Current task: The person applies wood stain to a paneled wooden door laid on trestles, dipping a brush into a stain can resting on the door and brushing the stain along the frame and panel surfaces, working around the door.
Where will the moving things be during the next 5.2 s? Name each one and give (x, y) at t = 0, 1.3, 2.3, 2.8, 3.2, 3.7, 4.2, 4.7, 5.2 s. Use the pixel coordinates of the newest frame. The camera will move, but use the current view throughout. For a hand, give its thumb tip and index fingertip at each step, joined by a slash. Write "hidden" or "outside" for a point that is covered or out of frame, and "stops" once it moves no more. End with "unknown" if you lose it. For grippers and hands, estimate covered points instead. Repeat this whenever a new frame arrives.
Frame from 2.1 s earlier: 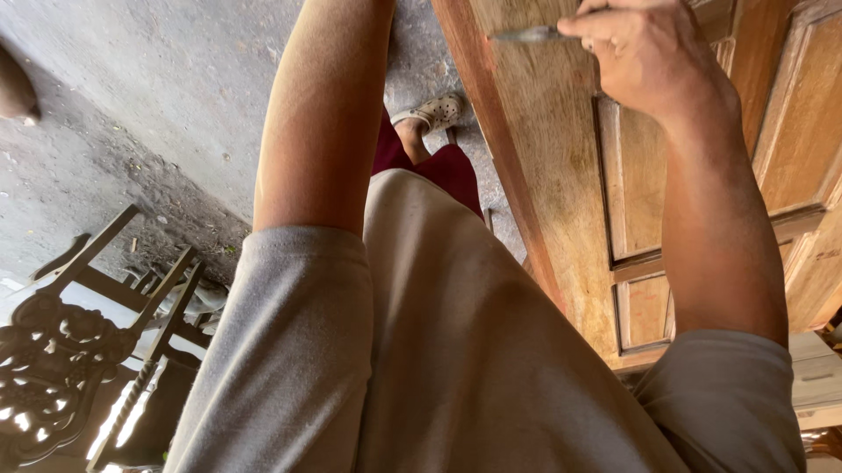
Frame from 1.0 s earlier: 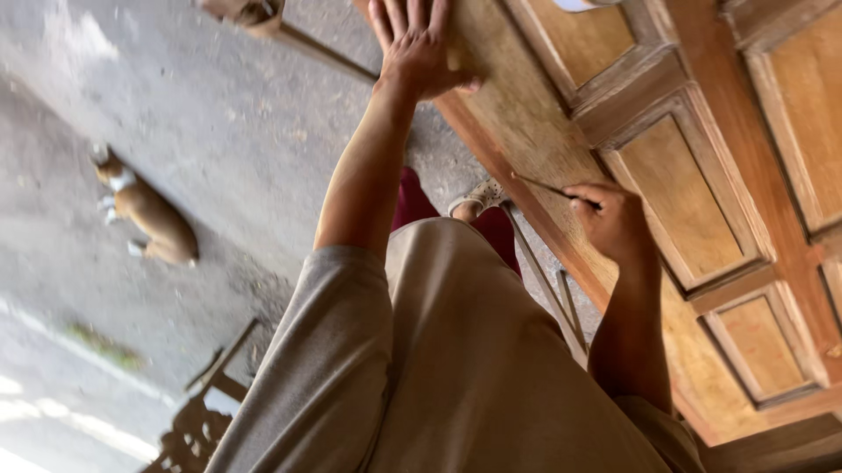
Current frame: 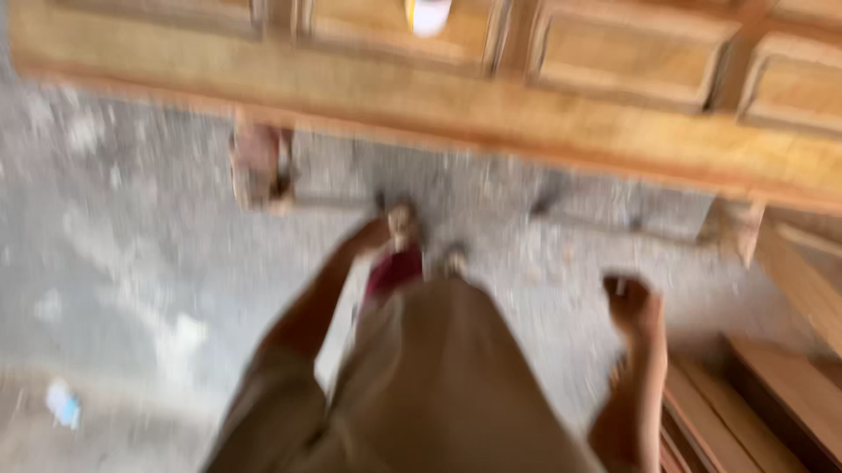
black-handled knife: (613, 282) (481, 188) (455, 192) (467, 194) (473, 193) (464, 189) (474, 188) (481, 195) (481, 201)
left hand: (410, 223)/(399, 199) (363, 67)/(354, 20) (342, 66)/(343, 23) stops
right hand: (608, 280)/(607, 272) (480, 209)/(483, 194) (471, 210)/(468, 198) (473, 210)/(475, 198) (466, 214)/(477, 194) (465, 212)/(470, 196) (473, 211)/(476, 198) stops

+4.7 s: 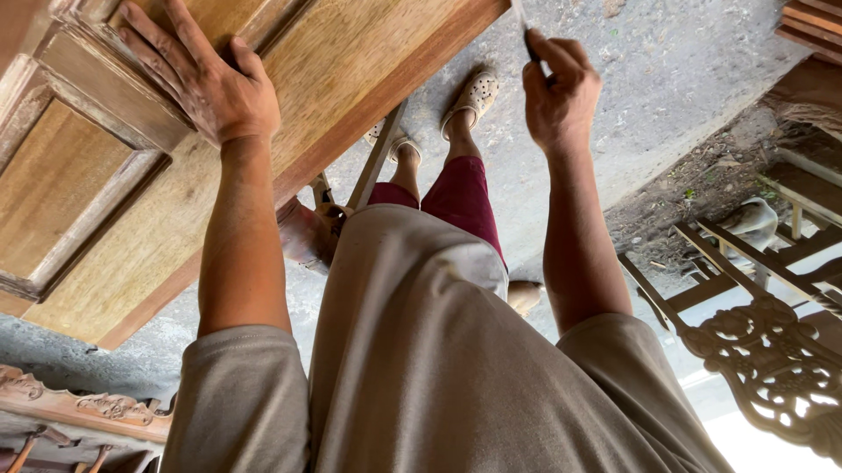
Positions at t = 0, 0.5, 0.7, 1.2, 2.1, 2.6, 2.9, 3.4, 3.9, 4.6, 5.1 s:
black-handled knife: (525, 29) (534, 40) (487, 43) (539, 22) (520, 25) (534, 11) (529, 19) (533, 21) (537, 6) (487, 53) (570, 15)
right hand: (531, 63)/(522, 42) (528, 62)/(517, 43) (524, 64)/(514, 41) (554, 50)/(554, 18) (536, 58)/(534, 24) (546, 48)/(541, 20) (552, 49)/(547, 27) (553, 42)/(546, 22) (562, 34)/(553, 12) (524, 69)/(512, 51) (569, 32)/(557, 11)

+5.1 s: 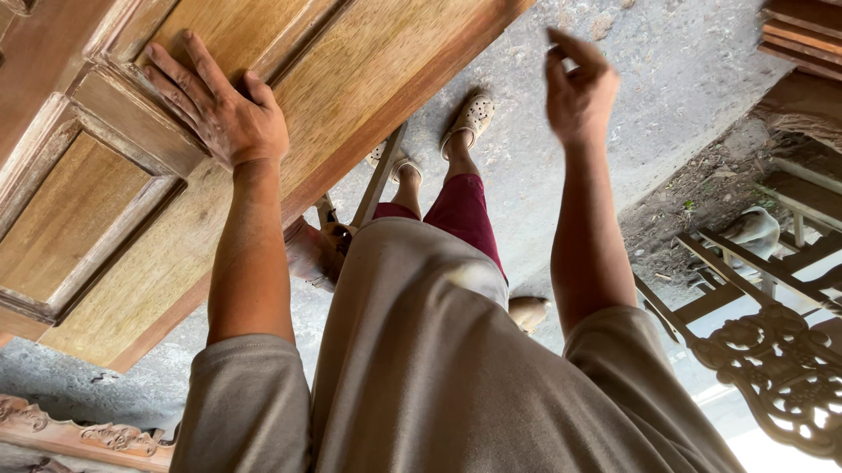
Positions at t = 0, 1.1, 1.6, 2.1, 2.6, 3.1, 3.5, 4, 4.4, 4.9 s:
black-handled knife: (554, 42) (547, 25) (506, 69) (547, 72) (504, 35) (554, 26) (555, 28) (544, 21) outside outside
left hand: (243, 76)/(185, 37) (243, 74)/(184, 33) (250, 56)/(185, 32) unknown
right hand: (554, 58)/(541, 40) (559, 47)/(553, 18) (521, 95)/(513, 72) (557, 103)/(553, 76) (539, 46)/(527, 21) (557, 46)/(545, 23) (566, 41)/(553, 20) (570, 36)/(559, 14) (578, 27)/(567, 4) (576, 31)/(565, 4)

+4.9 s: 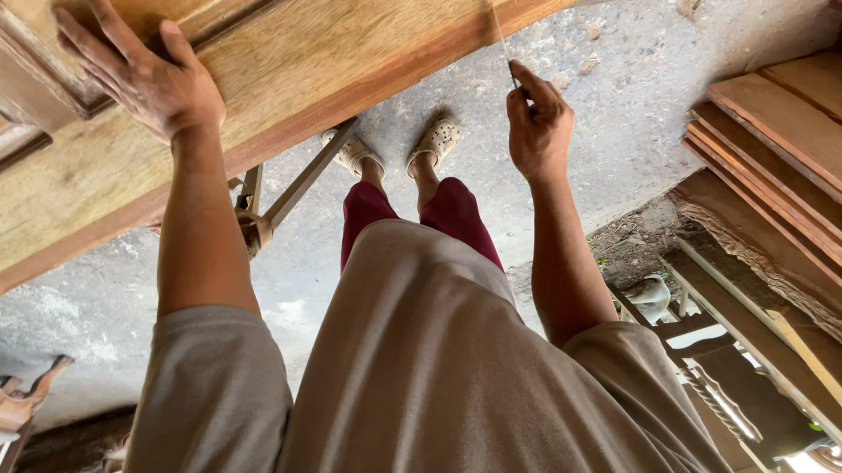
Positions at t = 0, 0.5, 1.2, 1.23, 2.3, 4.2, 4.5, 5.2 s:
black-handled knife: (509, 63) (515, 79) (553, 37) (546, 43) (578, 44) (455, 144) (422, 205) (448, 233)
right hand: (506, 99)/(500, 72) (521, 100)/(515, 74) (565, 71)/(560, 38) (562, 72)/(555, 42) (571, 65)/(564, 40) (470, 175)/(462, 145) (439, 232)/(431, 206) (451, 257)/(448, 231)

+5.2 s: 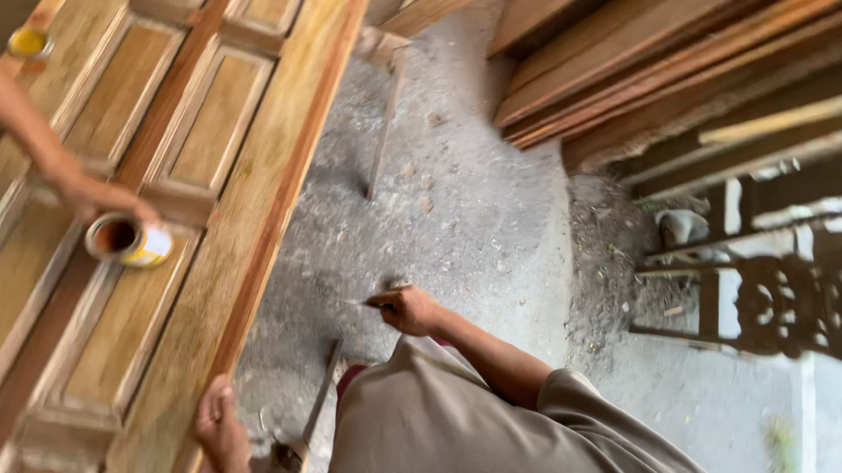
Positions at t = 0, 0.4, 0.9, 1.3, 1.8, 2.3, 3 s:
black-handled knife: (370, 304) (380, 266) (324, 255) (327, 275) (336, 267) (342, 253) (372, 148)
left hand: (223, 385)/(217, 374) (344, 424)/(333, 425) (415, 448)/(412, 458) (364, 431)/(354, 438) (230, 415)/(179, 445) (240, 431)/(192, 462) (289, 348)/(259, 360)
right hand: (388, 315)/(370, 303) (389, 268)/(374, 264) (345, 247)/(329, 247) (345, 268)/(330, 267) (352, 265)/(338, 261) (359, 254)/(346, 248) (387, 148)/(376, 148)

